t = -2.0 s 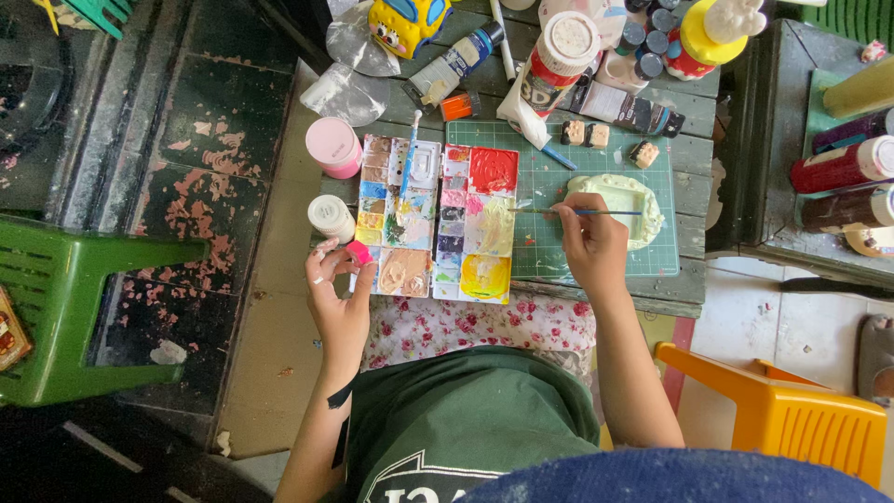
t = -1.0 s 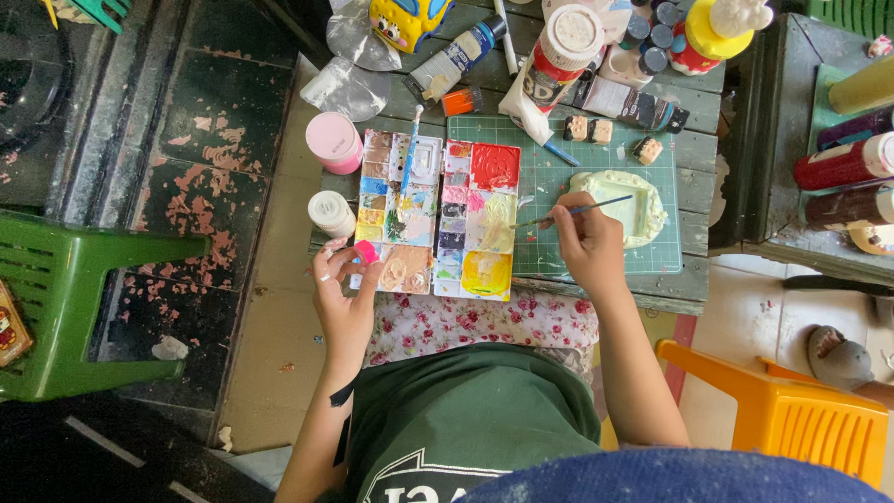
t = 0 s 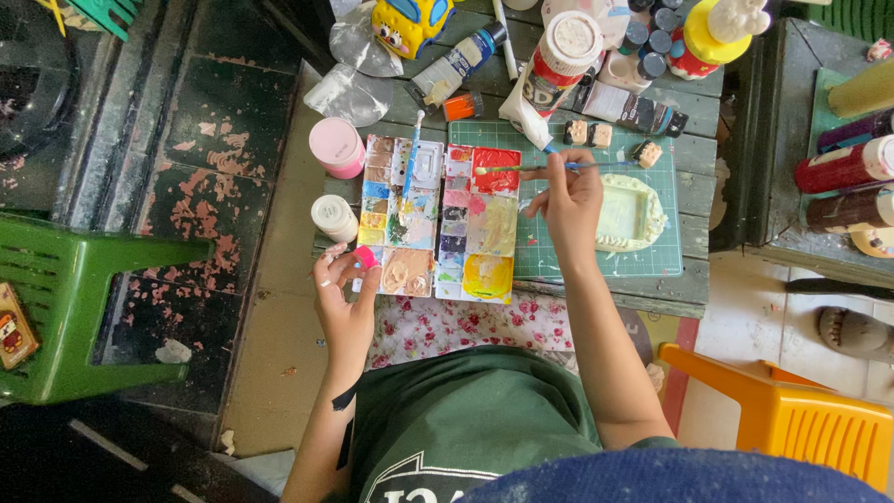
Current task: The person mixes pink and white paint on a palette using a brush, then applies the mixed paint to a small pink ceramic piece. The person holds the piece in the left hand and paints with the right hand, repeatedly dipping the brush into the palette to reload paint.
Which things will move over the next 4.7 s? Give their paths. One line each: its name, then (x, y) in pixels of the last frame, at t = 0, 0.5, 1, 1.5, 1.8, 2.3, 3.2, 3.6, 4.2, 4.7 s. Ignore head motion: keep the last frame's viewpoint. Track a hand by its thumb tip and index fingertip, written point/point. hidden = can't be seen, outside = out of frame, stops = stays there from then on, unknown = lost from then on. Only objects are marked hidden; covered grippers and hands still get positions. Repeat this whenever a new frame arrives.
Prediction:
thin blue paintbrush: (542, 168) (524, 160) (523, 176) (531, 189) (521, 183) (513, 181) (500, 181) (500, 181) (500, 186) (511, 180)
right hand: (555, 157)/(555, 162) (514, 149)/(516, 154) (507, 178)/(510, 171) (518, 184)/(520, 187) (513, 177)/(514, 182) (506, 175)/(508, 177) (502, 161)/(501, 171) (508, 159)/(505, 168) (508, 166)/(504, 171) (519, 160)/(515, 168)

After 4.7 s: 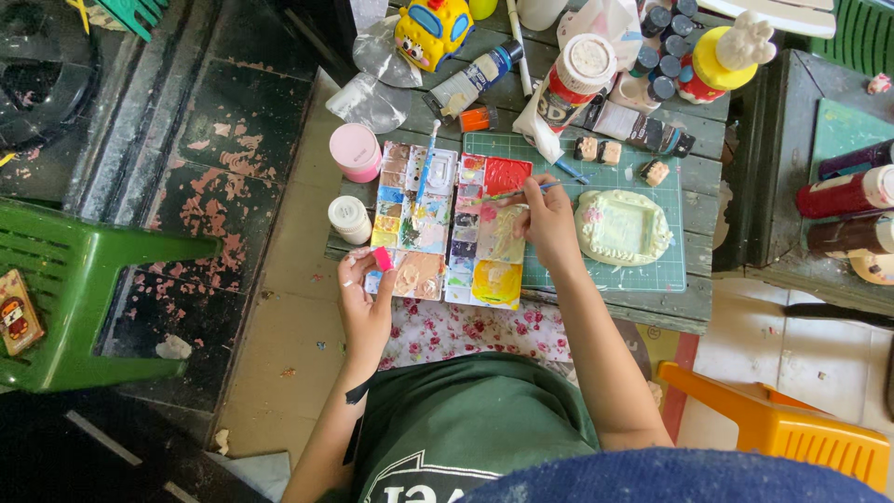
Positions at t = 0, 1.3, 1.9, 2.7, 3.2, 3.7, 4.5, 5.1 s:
thin blue paintbrush: (520, 193) (526, 185) (511, 180) (518, 182) (524, 166) (531, 176) (556, 197) (550, 189)
right hand: (528, 174)/(524, 181) (513, 182)/(512, 187) (499, 178)/(499, 182) (515, 164)/(510, 171) (519, 155)/(518, 158) (518, 176)/(519, 174) (550, 190)/(544, 196) (539, 183)/(536, 188)

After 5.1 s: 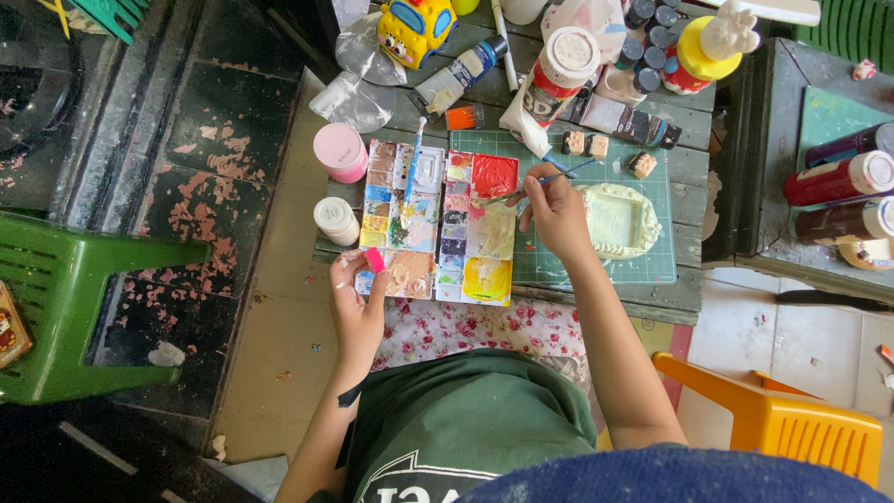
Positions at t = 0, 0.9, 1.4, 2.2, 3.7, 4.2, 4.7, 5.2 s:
thin blue paintbrush: (539, 183) (543, 186) (537, 184) (550, 181) (520, 162) (528, 175) (536, 171) (589, 185)
small pink ceramic piece: (373, 260) (371, 259) (364, 257) (361, 258) (371, 262) (369, 262) (376, 265) (410, 240)
left hand: (385, 271)/(363, 250) (383, 268)/(360, 249) (372, 269)/(350, 249) (369, 268)/(351, 250) (385, 272)/(363, 252) (385, 276)/(365, 256) (384, 278)/(359, 258) (417, 255)/(400, 218)
right hand: (529, 177)/(526, 183) (532, 178)/(527, 183) (524, 180)/(521, 186) (539, 173)/(532, 176) (518, 151)/(518, 155) (517, 179)/(516, 174) (520, 166)/(522, 167) (576, 184)/(579, 184)

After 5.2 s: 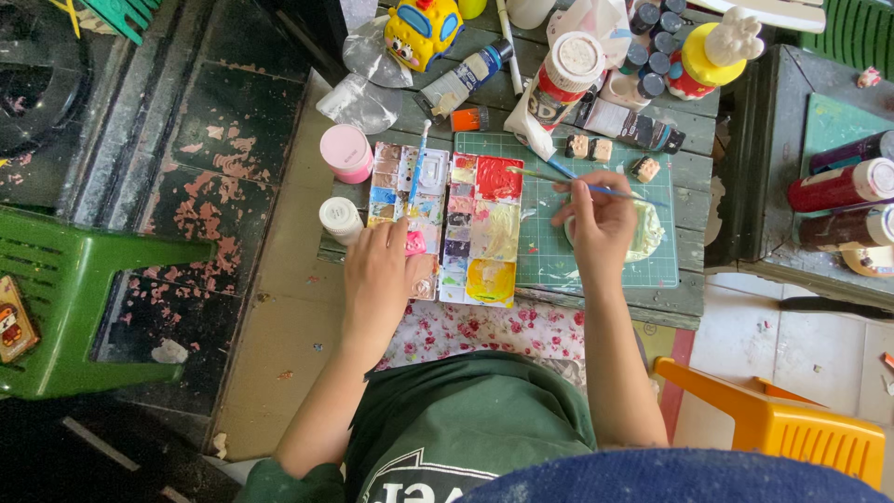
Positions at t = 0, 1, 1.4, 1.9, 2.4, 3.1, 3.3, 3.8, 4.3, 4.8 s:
thin blue paintbrush: (592, 189) (563, 229) (564, 258) (606, 369) (611, 306) (618, 306) (600, 294) (551, 258) (586, 290) (540, 326)
pink paint jar: (351, 162) (359, 157) (531, 257) (575, 330) (560, 291) (582, 302) (574, 324) (480, 263) (352, 240) (378, 252)
pink jar lid: (344, 147) (349, 143) (502, 268) (528, 316) (462, 303) (496, 318) (554, 397) (502, 338) (420, 269) (442, 276)
left hand: (420, 257)/(404, 220) (370, 165)/(345, 120) (519, 309)/(482, 236) (533, 283)/(526, 339) (482, 334)/(460, 269) (505, 364)/(510, 286) (534, 429)/(568, 366) (518, 379)/(509, 301) (437, 280)/(401, 245) (451, 285)/(429, 257)
right hand: (579, 188)/(583, 187) (550, 239)/(538, 243) (544, 267)/(550, 243) (566, 353)/(606, 343) (513, 302)/(587, 293) (603, 326)/(615, 307) (645, 334)/(608, 311) (544, 274)/(527, 257) (594, 290)/(591, 288) (538, 320)/(532, 313)

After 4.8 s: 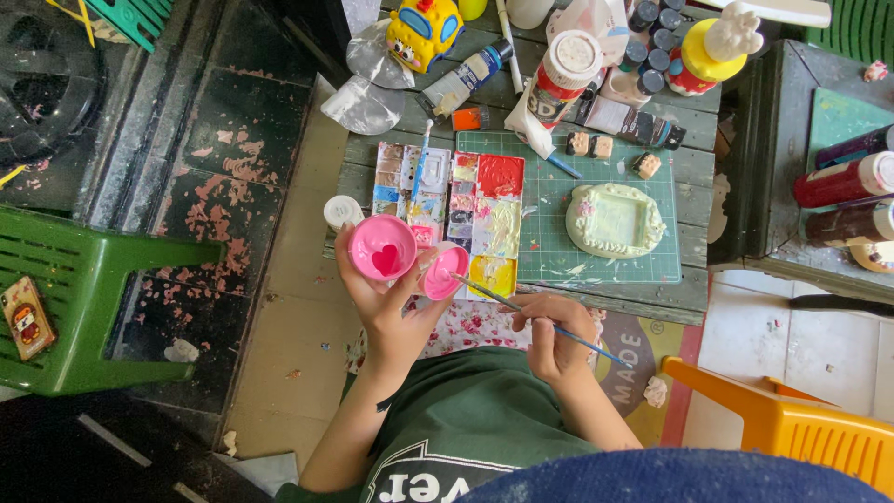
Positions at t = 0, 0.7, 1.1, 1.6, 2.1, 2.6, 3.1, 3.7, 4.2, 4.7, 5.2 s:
thin blue paintbrush: (542, 321) (573, 270) (546, 188) (520, 196) (533, 283) (524, 268) (530, 179) (517, 180) (510, 171) stops
pink paint jar: (381, 249) (366, 247) (343, 246) (346, 246) (365, 244) (368, 243) (343, 249) stops
pink jar lid: (444, 272) (429, 269) (408, 266) (411, 267) (427, 268) (428, 265) (409, 266) stops
left hand: (453, 281)/(431, 253) (437, 279)/(417, 248) (423, 277)/(390, 247) (427, 276)/(394, 246) (437, 277)/(413, 244) (438, 277)/(417, 245) (423, 278)/(394, 248) stops
right hand: (540, 315)/(534, 309) (579, 263)/(567, 260) (545, 178)/(539, 180) (511, 194)/(513, 188) (534, 277)/(525, 274) (544, 263)/(531, 264) (532, 167)/(529, 171) (516, 175)/(516, 191) (503, 168)/(506, 174) (502, 164)/(506, 174) (504, 163)/(504, 167)

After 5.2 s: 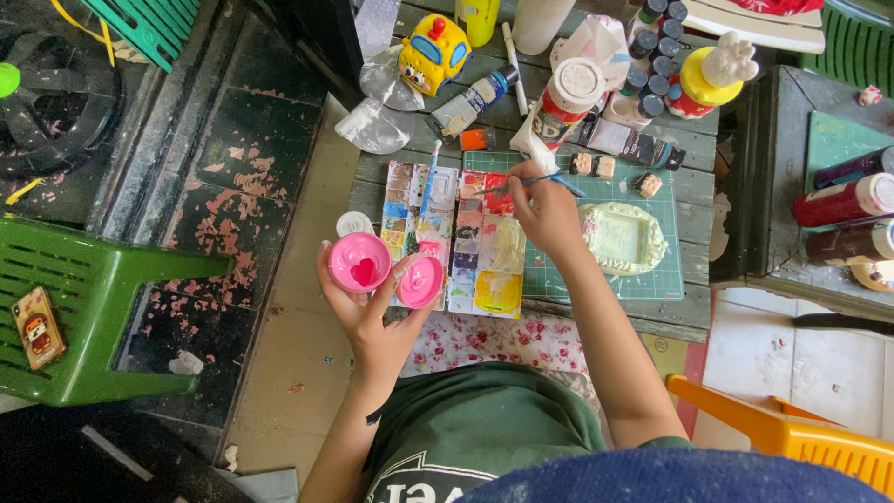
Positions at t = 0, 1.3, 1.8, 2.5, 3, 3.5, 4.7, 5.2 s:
pink paint jar: (359, 263) (369, 249) (366, 247) stops
pink jar lid: (419, 281) (424, 269) (422, 268) (413, 261) (414, 264) stops
left hand: (432, 292)/(406, 263) (436, 283)/(408, 250) stops
right hand: (509, 182)/(509, 185) (517, 169)/(510, 177) (518, 162)/(511, 175) (517, 185)/(513, 183) (514, 192)/(515, 190) (505, 187)/(508, 182) (505, 163)/(505, 169) (511, 176)/(508, 177)

